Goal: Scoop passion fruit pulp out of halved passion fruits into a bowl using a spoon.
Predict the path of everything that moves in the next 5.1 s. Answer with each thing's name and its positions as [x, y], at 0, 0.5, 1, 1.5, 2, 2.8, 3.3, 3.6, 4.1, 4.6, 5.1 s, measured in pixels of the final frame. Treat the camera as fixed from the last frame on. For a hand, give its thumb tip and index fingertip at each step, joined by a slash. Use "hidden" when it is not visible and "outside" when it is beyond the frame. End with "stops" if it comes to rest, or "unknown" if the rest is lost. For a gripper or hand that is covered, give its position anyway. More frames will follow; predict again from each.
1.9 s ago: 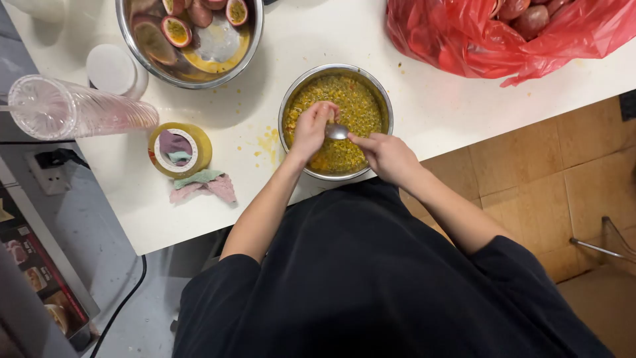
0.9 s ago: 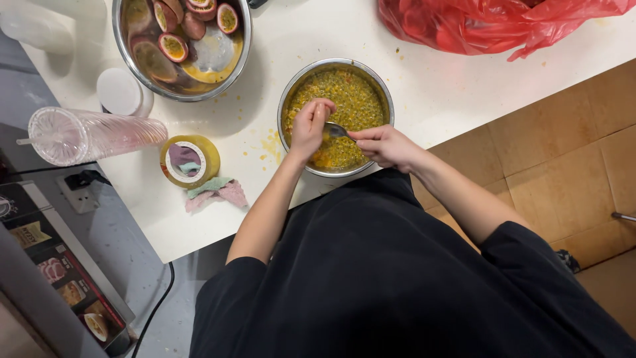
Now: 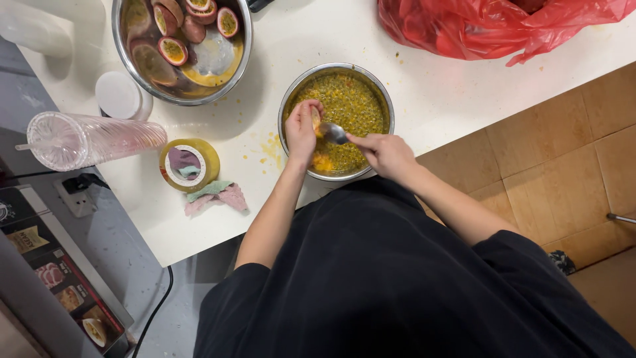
metal spoon: [340, 136] [338, 134] [314, 148] [314, 148] [306, 148] [307, 155] [319, 143] [309, 125] [408, 43] outside [449, 15]
passion fruit half: [316, 121] [320, 119] [278, 141] [278, 141] [278, 141] [278, 141] [269, 136] [315, 149] hidden hidden hidden
passion fruit half: [165, 19] [165, 19] [165, 19] [165, 19] [165, 19] [165, 19] [165, 19] [165, 19] [165, 19] outside [169, 1]
left hand: [307, 104]/[320, 105] [315, 107]/[329, 108] [277, 134]/[280, 127] [270, 133]/[277, 125] [276, 135]/[279, 126] [273, 136]/[276, 127] [247, 126]/[263, 117] [292, 125]/[304, 114] [304, 121]/[308, 113] [190, 8]/[161, 3] outside/[165, 3]
right hand: [360, 148]/[346, 138] [359, 147]/[346, 134] [338, 160]/[323, 148] [339, 165]/[322, 150] [328, 166]/[314, 153] [329, 173]/[314, 159] [339, 160]/[330, 146] [317, 174]/[327, 112] outside outside [427, 51]/[449, 25]

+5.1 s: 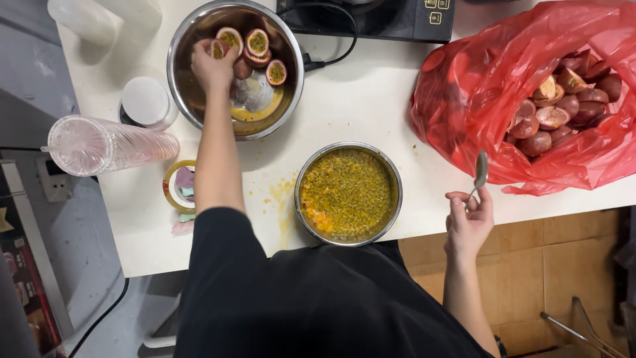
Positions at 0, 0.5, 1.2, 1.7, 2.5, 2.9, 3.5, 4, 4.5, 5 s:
metal spoon: [479, 177] [390, 189] [376, 225] [375, 225] [374, 216] [370, 210] [376, 221] [367, 226] [373, 229] [374, 217]
passion fruit half: [218, 49] [334, 188] [356, 226] [358, 230] [361, 220] stops
left hand: [237, 49]/[210, 44] [319, 172]/[334, 172] [331, 205]/[349, 202] [337, 205]/[349, 199] [350, 198]/[358, 194] [356, 197]/[361, 193] [345, 193]/[354, 191] [343, 195]/[353, 194] [343, 196]/[353, 195] [349, 196]/[357, 195]
right hand: [455, 198]/[476, 182] [398, 213]/[400, 194] [397, 240]/[388, 226] [396, 239]/[385, 225] [392, 228]/[381, 217] [389, 224]/[378, 215] [396, 233]/[383, 224] [390, 239]/[374, 228] [394, 241]/[380, 231] [392, 228]/[381, 218]

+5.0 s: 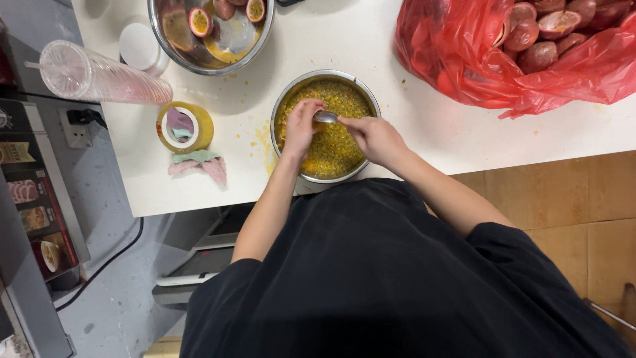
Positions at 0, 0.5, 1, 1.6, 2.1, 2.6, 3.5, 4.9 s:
metal spoon: [331, 117] [336, 131] [332, 144] [335, 121] [332, 135] [328, 129] [299, 142] [291, 145]
passion fruit half: [315, 115] [317, 116] [310, 115] [316, 115] [313, 111] [296, 122] [270, 137] [269, 135]
left hand: [311, 104]/[322, 105] [318, 108]/[325, 107] [311, 107]/[318, 106] [319, 107]/[325, 108] [314, 104]/[321, 103] [292, 114]/[299, 110] [269, 134]/[268, 123] [267, 127]/[267, 119]
right hand: [352, 130]/[339, 119] [355, 140]/[342, 136] [353, 154]/[339, 144] [353, 135]/[344, 124] [348, 143]/[338, 139] [350, 146]/[342, 135] [320, 157]/[305, 144] [317, 163]/[299, 147]

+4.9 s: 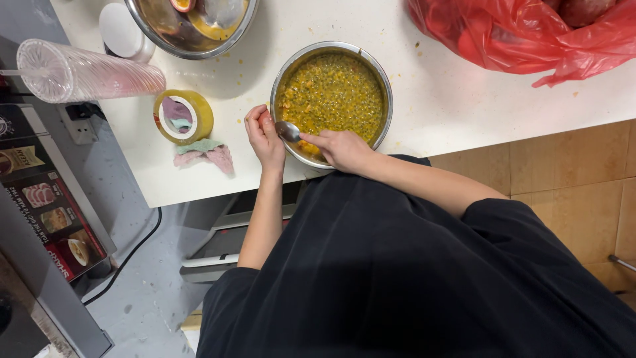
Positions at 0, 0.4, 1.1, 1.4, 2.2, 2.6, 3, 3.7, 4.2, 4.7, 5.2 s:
metal spoon: [293, 133] [294, 132] [299, 128] [292, 136] [298, 132] [293, 130] [300, 102] [460, 6] outside outside [347, 52]
passion fruit half: [268, 124] [268, 124] [266, 126] [266, 128] [263, 128] [262, 125] [313, 121] [464, 27] outside stops
passion fruit half: [183, 4] [183, 4] [183, 4] [183, 4] [183, 4] [183, 4] [183, 4] [183, 4] outside outside [287, 60]
left hand: [265, 117]/[265, 108] [265, 118]/[265, 109] [269, 121]/[268, 111] [267, 121]/[265, 112] [259, 122]/[261, 110] [252, 120]/[258, 109] [296, 107]/[301, 97] [332, 115]/[339, 88] outside outside [263, 48]/[289, 46]
right hand: [322, 150]/[301, 135] [323, 149]/[302, 135] [324, 147]/[307, 131] [321, 151]/[300, 138] [325, 149]/[305, 134] [320, 147]/[302, 129] [318, 152]/[326, 86] outside outside outside [367, 81]/[362, 46]

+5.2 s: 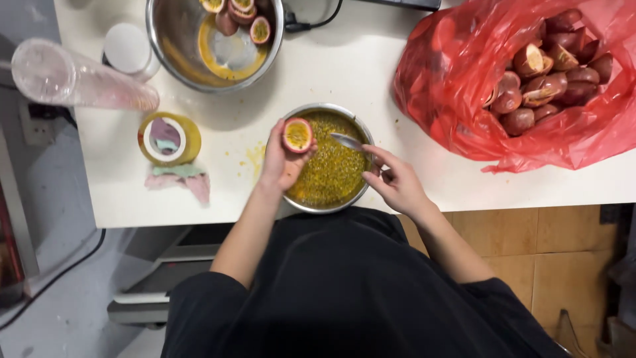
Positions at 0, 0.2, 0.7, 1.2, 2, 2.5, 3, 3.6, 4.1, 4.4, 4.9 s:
metal spoon: [355, 145] [332, 165] [322, 177] [333, 173] [333, 178] [333, 187] [335, 182] [320, 194] [321, 183] [306, 193] [299, 190]
passion fruit half: [297, 135] [306, 165] [313, 185] [317, 176] [324, 177] [324, 181] [313, 175] [303, 181] [290, 189] [283, 195] [278, 191]
left hand: [278, 120]/[300, 122] [291, 140]/[310, 141] [300, 151]/[315, 149] [313, 153]/[323, 149] [319, 157]/[328, 151] [320, 162]/[328, 156] [303, 152]/[314, 148] [294, 161]/[303, 155] [288, 172]/[293, 163] [280, 179]/[279, 168] [269, 177]/[268, 165]
right hand: [368, 172]/[368, 144] [356, 182]/[344, 163] [345, 189]/[332, 177] [355, 191]/[341, 176] [351, 190]/[341, 178] [351, 200]/[339, 187] [356, 203]/[341, 188] [338, 206]/[327, 193] [339, 199]/[328, 187] [328, 208]/[314, 195] [322, 207]/[306, 195]

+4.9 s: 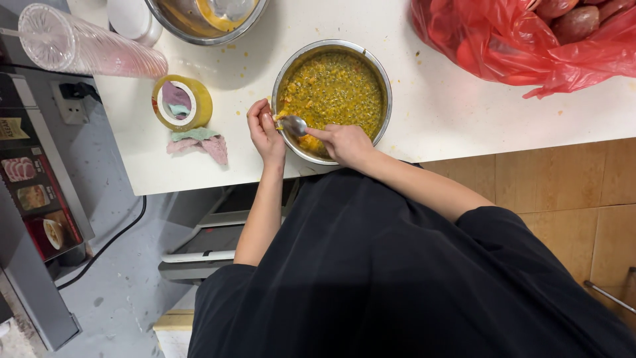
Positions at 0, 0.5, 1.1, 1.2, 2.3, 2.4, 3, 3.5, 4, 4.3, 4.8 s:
left hand: [265, 114]/[264, 101] [265, 113]/[263, 101] [276, 111]/[278, 102] [275, 110]/[277, 103] [266, 108]/[271, 99] [268, 108]/[273, 100] [269, 113]/[271, 104] [265, 113]/[269, 103] [267, 116]/[269, 105] [267, 116]/[268, 104] [246, 114]/[254, 101]

